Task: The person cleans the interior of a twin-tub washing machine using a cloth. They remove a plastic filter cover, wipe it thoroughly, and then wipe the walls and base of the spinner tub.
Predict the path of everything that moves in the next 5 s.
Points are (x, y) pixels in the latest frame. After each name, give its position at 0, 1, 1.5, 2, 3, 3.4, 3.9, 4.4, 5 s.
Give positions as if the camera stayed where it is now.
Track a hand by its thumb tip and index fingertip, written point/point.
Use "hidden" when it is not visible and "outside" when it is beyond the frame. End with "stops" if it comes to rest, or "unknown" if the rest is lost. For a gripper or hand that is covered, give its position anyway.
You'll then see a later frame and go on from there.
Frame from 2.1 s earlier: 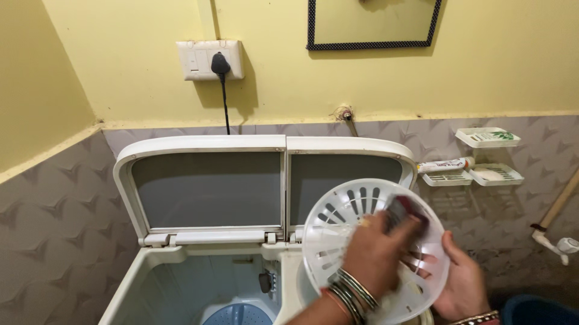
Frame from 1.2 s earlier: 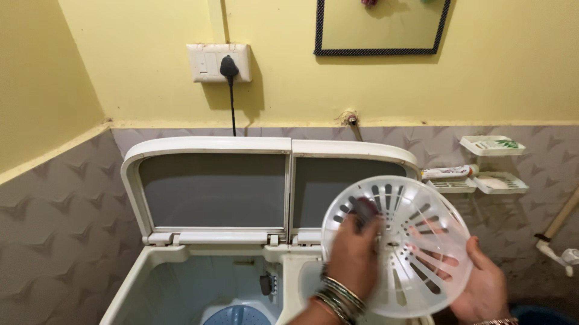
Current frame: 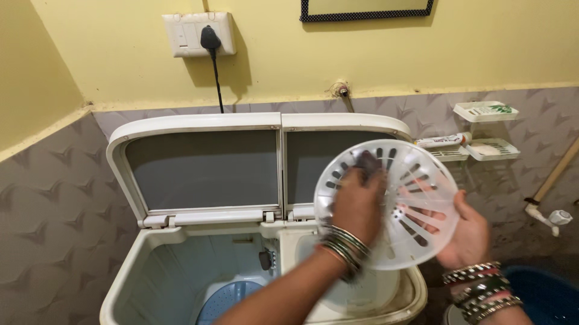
round white slotted plastic cover: (387, 205) (393, 213) (387, 210) (382, 201) (397, 196) (394, 201) (381, 207) (382, 201) (377, 215)
grey and maroon cloth: (368, 170) (344, 171) (378, 177) (313, 182) (378, 180) (381, 163) (444, 175) (430, 189) (403, 192)
left hand: (378, 197)/(387, 178) (346, 194)/(354, 167) (369, 201)/(377, 172) (290, 169)/(281, 168) (381, 215)/(396, 183) (361, 197)/(385, 168) (433, 209)/(454, 187) (427, 231)/(447, 199) (400, 224)/(414, 202)
right hand: (455, 189)/(419, 180) (464, 196)/(430, 185) (464, 201)/(431, 190) (464, 191)/(430, 176) (458, 183)/(431, 174) (463, 191)/(432, 176) (454, 195)/(429, 182) (445, 188)/(417, 179) (425, 195)/(403, 186)

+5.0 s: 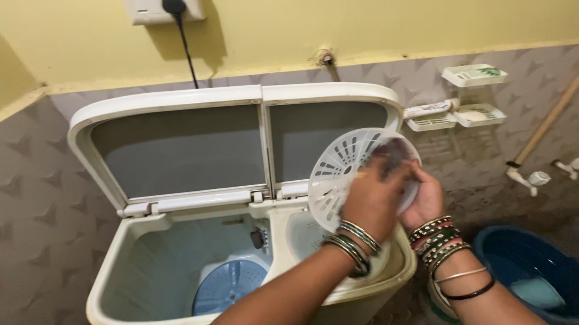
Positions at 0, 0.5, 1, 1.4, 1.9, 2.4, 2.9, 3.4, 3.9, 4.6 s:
round white slotted plastic cover: (365, 182) (378, 178) (389, 177) (371, 180) (356, 189) (396, 198) (408, 224) stops
grey and maroon cloth: (392, 158) (333, 156) (334, 168) (406, 175) (416, 178) (303, 190) (316, 220) (354, 232) (376, 250) (365, 235)
left hand: (389, 190)/(403, 167) (340, 182)/(354, 156) (334, 196)/(350, 172) (386, 203)/(414, 188) (409, 203)/(427, 187) (307, 212)/(311, 183) (309, 243)/(333, 224) (336, 251)/(368, 241) (371, 265)/(395, 263) (361, 257)/(382, 251)
right hand: (413, 160)/(391, 152) (430, 162)/(406, 152) (443, 166)/(418, 154) (431, 169)/(408, 158) (426, 176)/(406, 163) (450, 210)/(428, 199) (457, 241)/(437, 229) (434, 240)/(425, 245) (431, 241)/(420, 249) (432, 242)/(423, 250)

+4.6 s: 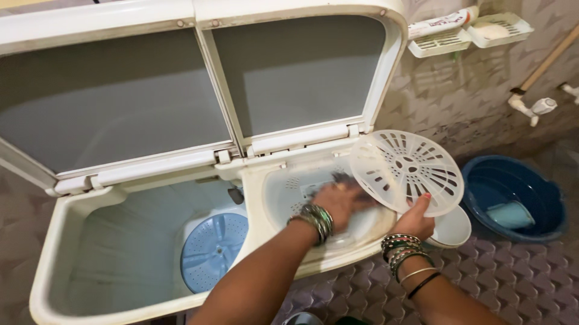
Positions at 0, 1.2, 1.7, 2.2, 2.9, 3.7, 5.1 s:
grey and maroon cloth: (353, 190) (336, 191) (348, 212) (346, 207) (361, 211) (317, 167) (287, 164)
left hand: (348, 214)/(372, 205) (316, 213)/(348, 204) (326, 232)/(355, 226) (340, 231)/(368, 218) (358, 229)/(385, 231) (309, 191)/(329, 176) (292, 188)/(305, 171)

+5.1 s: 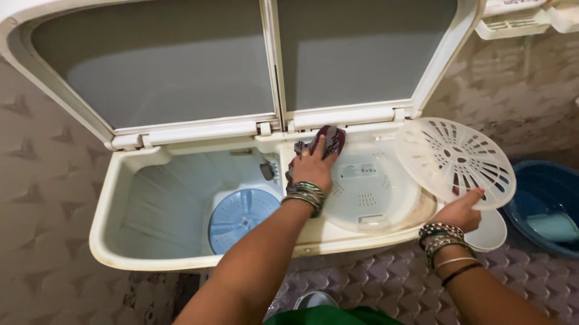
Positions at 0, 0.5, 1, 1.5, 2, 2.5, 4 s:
grey and maroon cloth: (324, 144) (355, 154) (391, 203) (399, 204) (357, 168) (336, 149) (407, 200)
left hand: (327, 169)/(341, 153) (332, 180)/(363, 168) (354, 223)/(389, 226) (376, 218)/(405, 219) (353, 195)/(375, 171) (349, 169)/(359, 157) (394, 214)/(417, 218)

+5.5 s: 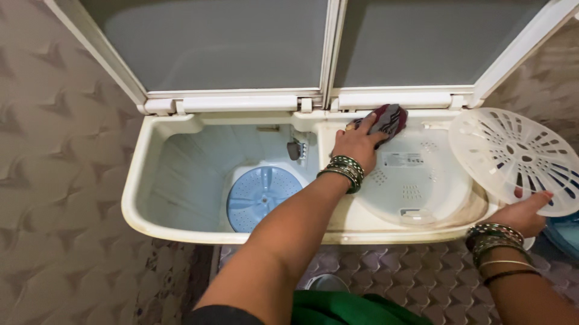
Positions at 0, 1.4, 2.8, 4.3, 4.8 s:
grey and maroon cloth: (382, 124) (431, 156) (467, 191) (402, 122) (435, 148)
left hand: (373, 155)/(395, 138) (427, 189)/(438, 169) (427, 201)/(461, 204) (391, 157)/(413, 146) (405, 167)/(432, 165)

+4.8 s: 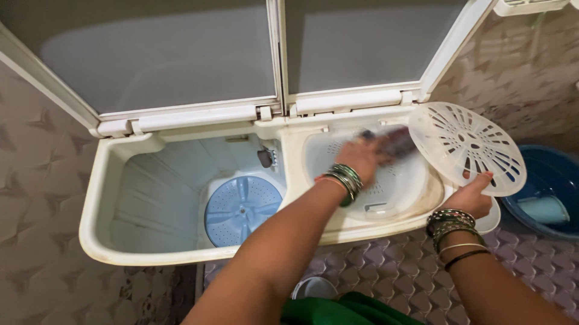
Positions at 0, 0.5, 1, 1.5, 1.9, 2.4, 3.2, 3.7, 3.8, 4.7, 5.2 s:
grey and maroon cloth: (391, 144) (421, 185) (396, 172) (343, 142) (329, 129) (379, 148) (367, 130) (381, 133) (369, 126) (337, 137) (330, 131)
left hand: (366, 165)/(391, 161) (377, 195)/(410, 198) (369, 199)/(397, 187) (343, 184)/(356, 165) (339, 162)/(343, 142) (356, 172)/(385, 151) (361, 159)/(381, 137) (366, 156)/(392, 145) (364, 151)/(381, 134) (358, 167)/(352, 135) (337, 163)/(340, 136)

